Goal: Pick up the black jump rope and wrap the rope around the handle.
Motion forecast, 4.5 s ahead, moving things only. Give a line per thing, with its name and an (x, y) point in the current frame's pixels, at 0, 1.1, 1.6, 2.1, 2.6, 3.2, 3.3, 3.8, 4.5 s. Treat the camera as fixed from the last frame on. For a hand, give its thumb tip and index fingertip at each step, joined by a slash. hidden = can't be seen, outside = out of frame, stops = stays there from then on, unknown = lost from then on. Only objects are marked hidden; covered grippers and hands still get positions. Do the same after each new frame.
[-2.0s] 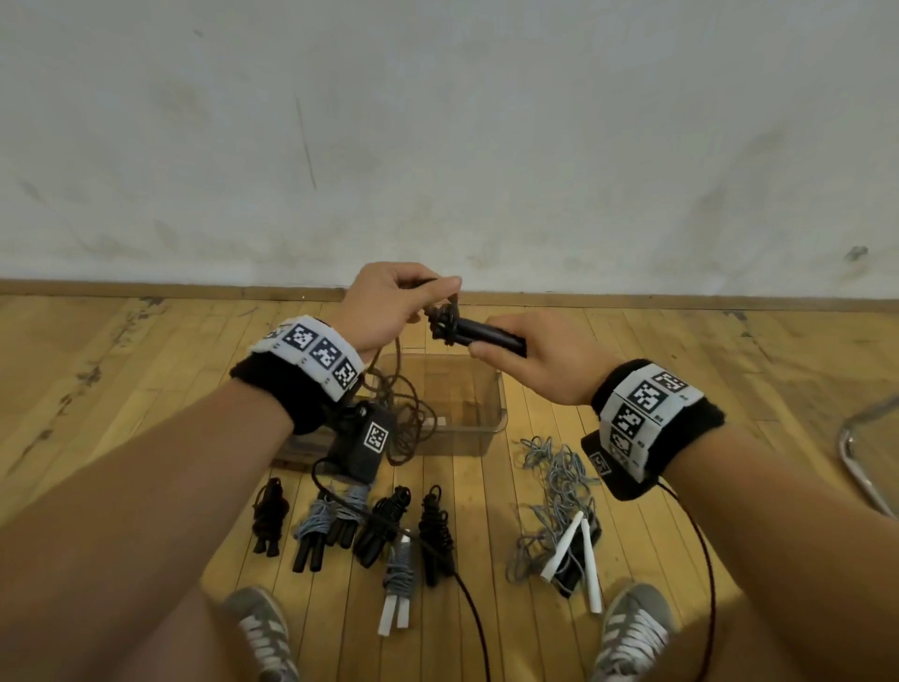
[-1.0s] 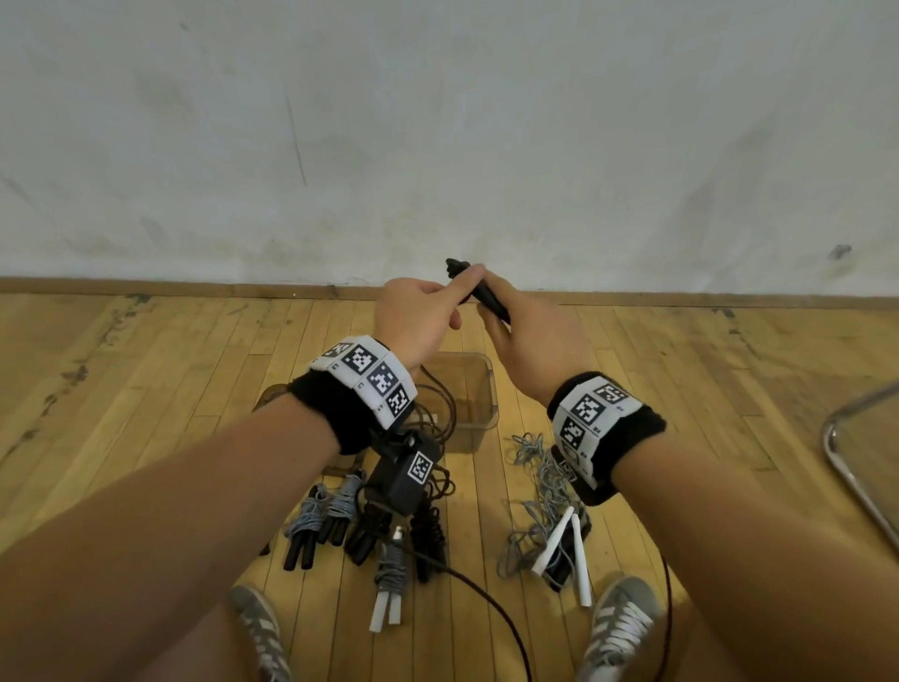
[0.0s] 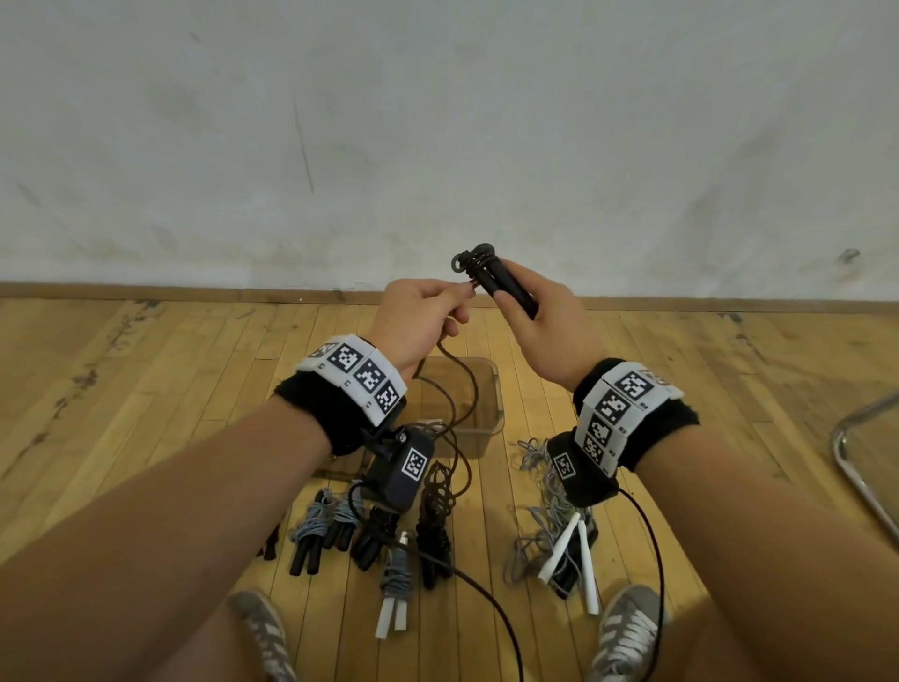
black jump rope: (499, 278) (479, 283) (486, 275) (468, 294) (482, 290) (488, 284) (488, 286) (477, 289) (471, 299)
left hand: (465, 287)/(472, 298) (452, 261)/(468, 287) (453, 266)/(454, 263) (455, 253)/(456, 289) (461, 251)/(475, 270) (470, 281)/(481, 292) (469, 286)/(478, 292) (464, 260)/(464, 296) (455, 262)/(462, 290)
right hand: (500, 291)/(494, 259) (470, 309)/(480, 249) (484, 299)/(487, 256) (468, 319)/(470, 264) (487, 283)/(470, 275) (484, 301)/(506, 252) (484, 306)/(504, 257) (492, 316)/(482, 256) (461, 318)/(464, 293)

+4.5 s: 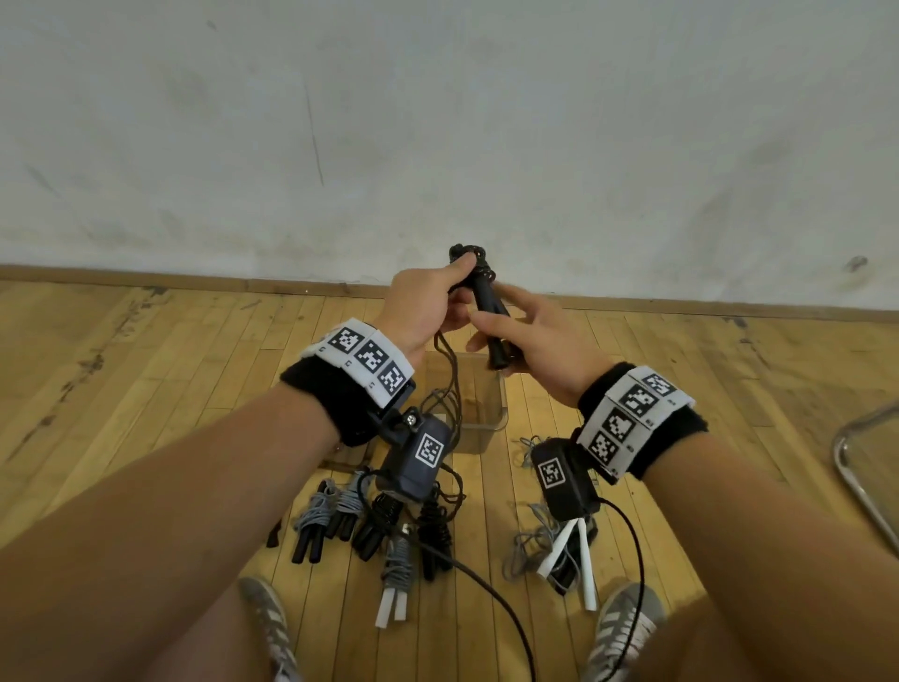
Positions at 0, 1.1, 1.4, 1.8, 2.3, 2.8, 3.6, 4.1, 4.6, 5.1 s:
black jump rope: (483, 294) (482, 285) (470, 283) (490, 285) (503, 283) (491, 287) (499, 286) (512, 279) (481, 282) (492, 274)
left hand: (468, 257)/(474, 285) (480, 249)/(474, 292) (467, 251)/(462, 286) (472, 257)/(484, 287) (485, 289)/(486, 295) (489, 258)/(485, 296) (479, 268)/(477, 286) (495, 284)/(492, 299) (479, 259)/(468, 302) (481, 263)/(479, 280)
right hand: (473, 312)/(476, 288) (486, 305)/(491, 247) (486, 301)/(489, 251) (484, 313)/(473, 307) (503, 320)/(508, 265) (491, 302)/(498, 249) (499, 300)/(498, 276) (508, 301)/(514, 272) (499, 295)/(495, 249) (509, 287)/(486, 273)

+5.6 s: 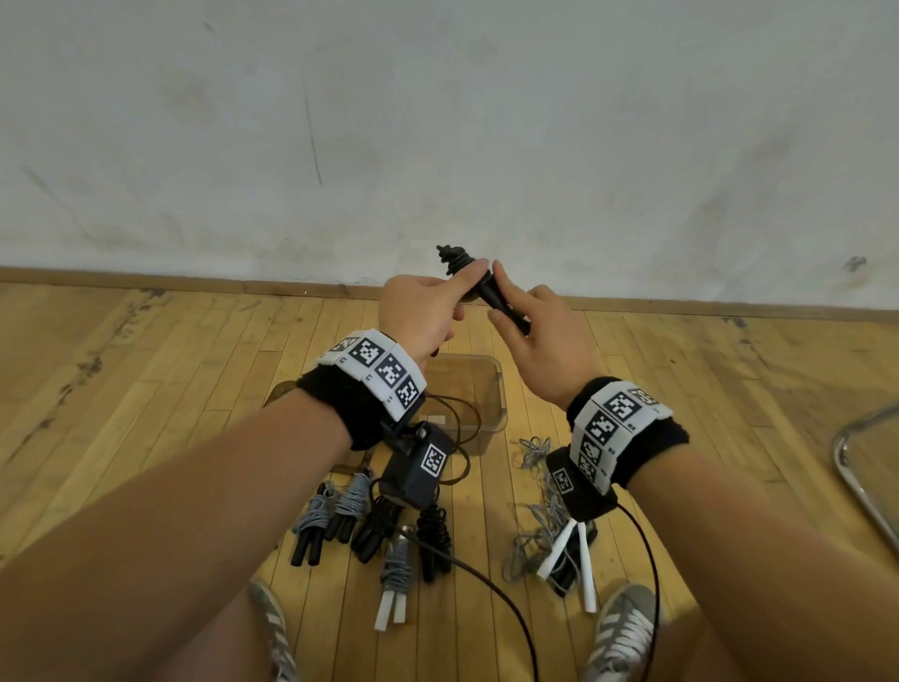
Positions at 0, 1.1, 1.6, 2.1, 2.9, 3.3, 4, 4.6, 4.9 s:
black jump rope: (483, 284) (506, 280) (477, 292) (506, 274) (500, 279) (481, 285) (508, 278) (492, 284) (492, 281)
left hand: (478, 255)/(469, 297) (482, 307)/(489, 302) (474, 262)/(464, 306) (492, 279)/(489, 297) (458, 298)/(477, 306) (460, 281)/(475, 301) (480, 289)/(486, 300) (485, 272)/(484, 300) (481, 264)/(481, 297)
right hand: (494, 308)/(498, 257) (519, 303)/(517, 264) (485, 315)/(488, 261) (503, 313)/(499, 279) (513, 307)/(511, 259) (497, 309)/(493, 265) (513, 307)/(515, 264) (521, 298)/(506, 263) (491, 306)/(510, 261)

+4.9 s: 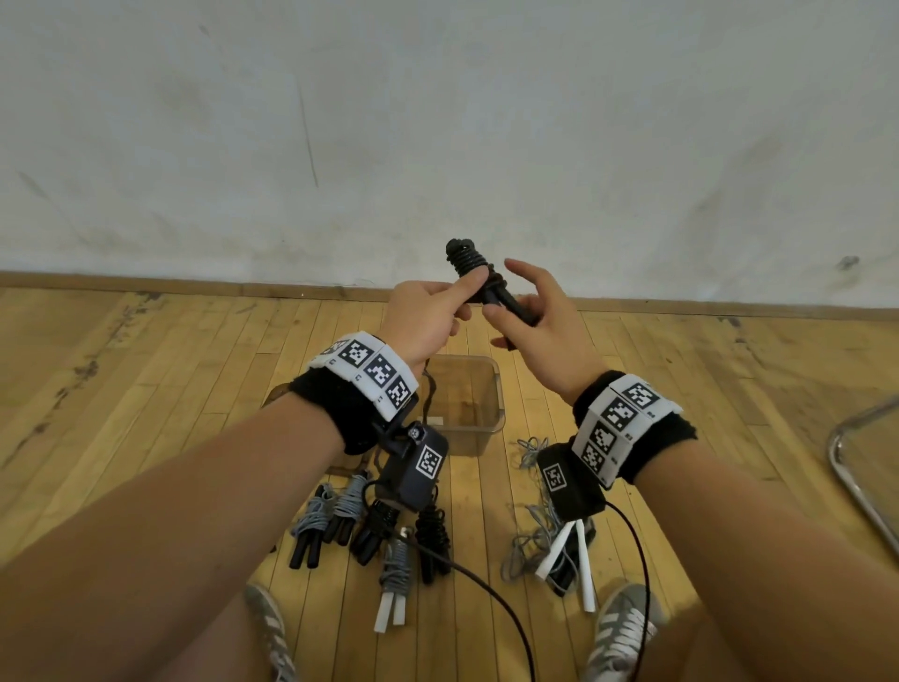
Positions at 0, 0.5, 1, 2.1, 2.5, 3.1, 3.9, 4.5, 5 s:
black jump rope: (489, 283) (507, 277) (485, 279) (493, 281) (474, 286) (498, 279) (478, 276) (499, 282) (475, 285)
left hand: (478, 265)/(478, 298) (479, 284)/(481, 303) (484, 269)/(485, 302) (487, 278)/(485, 300) (481, 271)/(478, 299) (490, 293)/(485, 302) (478, 263)/(485, 297) (483, 288)/(485, 302) (472, 271)/(468, 303)
right hand: (488, 307)/(506, 262) (511, 309)/(515, 261) (510, 296)/(495, 262) (504, 311)/(507, 261) (483, 307)/(485, 258) (502, 315)/(508, 267) (494, 296)/(503, 265) (505, 315)/(520, 265) (493, 309)/(491, 278)

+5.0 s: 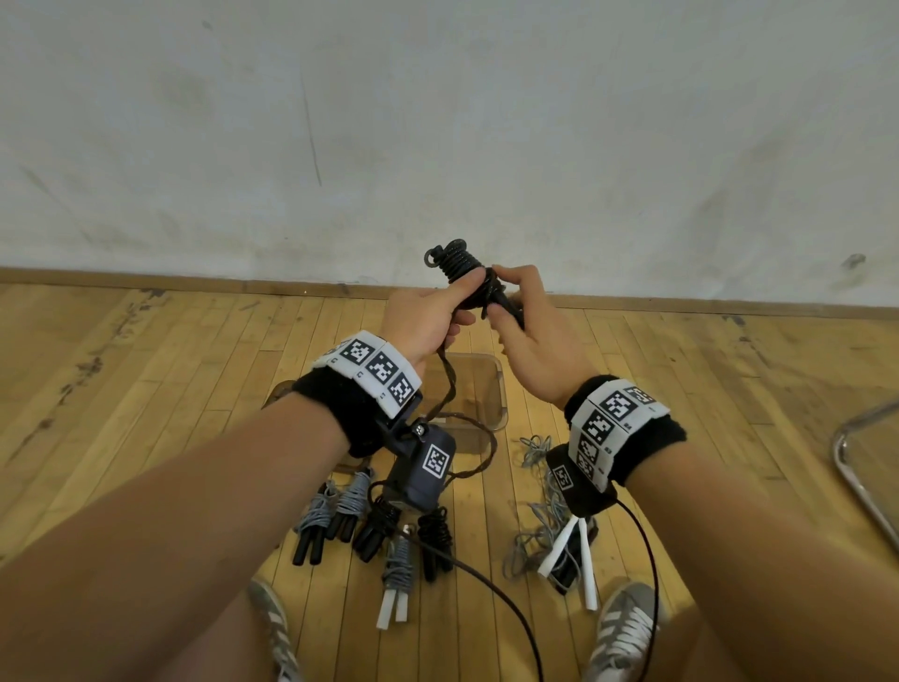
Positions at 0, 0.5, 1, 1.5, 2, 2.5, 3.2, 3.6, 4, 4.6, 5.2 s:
black jump rope: (479, 283) (485, 279) (502, 276) (488, 279) (487, 273) (497, 283) (491, 286) (496, 285) (497, 286) (496, 289) (485, 288)
left hand: (476, 268)/(472, 301) (480, 265)/(482, 296) (481, 286)/(478, 307) (482, 261)/(475, 302) (478, 260)/(474, 297) (483, 278)/(475, 310) (486, 280)/(482, 305) (490, 280)/(484, 309) (488, 284)/(486, 314) (483, 284)/(487, 305) (491, 263)/(485, 302)
right hand: (497, 307)/(495, 276) (505, 289)/(493, 280) (503, 301)/(519, 258) (488, 306)/(509, 259) (509, 288)/(513, 261) (500, 309)/(514, 266) (504, 302)/(511, 277) (522, 285)/(503, 286) (502, 302)/(512, 267) (494, 313)/(491, 299) (496, 321)/(499, 266)

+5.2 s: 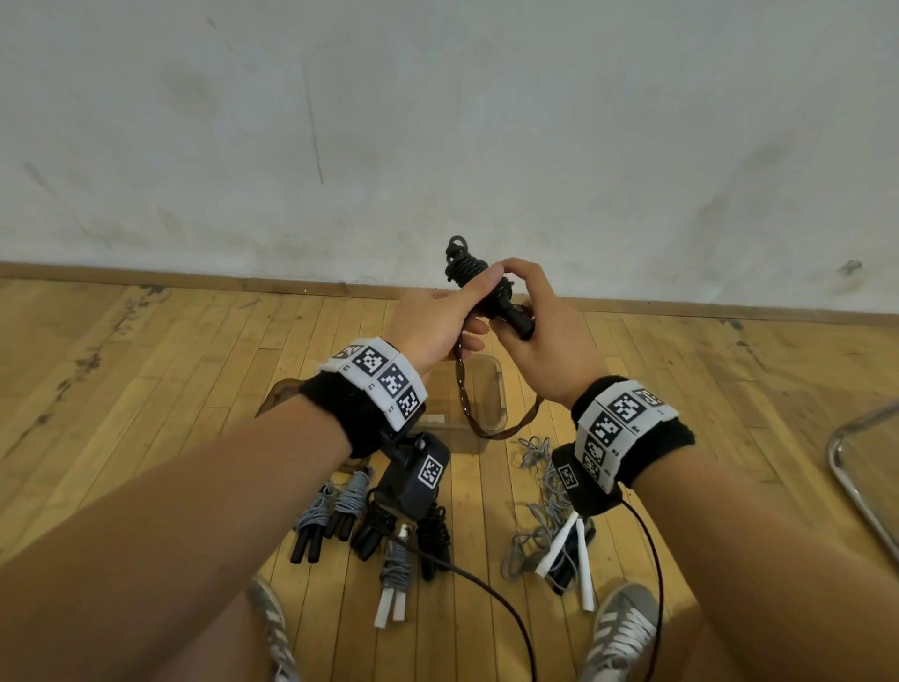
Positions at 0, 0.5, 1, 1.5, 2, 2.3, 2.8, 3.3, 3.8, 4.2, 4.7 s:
left hand: (495, 263)/(488, 302) (489, 273)/(490, 303) (499, 271)/(491, 300) (487, 279)/(483, 300) (490, 261)/(477, 303) (482, 267)/(483, 301) (497, 272)/(487, 307) (495, 280)/(493, 301) (502, 271)/(486, 290) (485, 280)/(492, 300) (481, 291)/(488, 294)
right hand: (499, 321)/(502, 267) (503, 303)/(514, 268) (491, 325)/(513, 266) (510, 291)/(502, 279) (492, 304)/(496, 259) (498, 302)/(504, 264) (498, 319)/(510, 261) (517, 286)/(497, 278) (486, 314)/(513, 246) (498, 304)/(495, 277) (498, 319)/(506, 285)

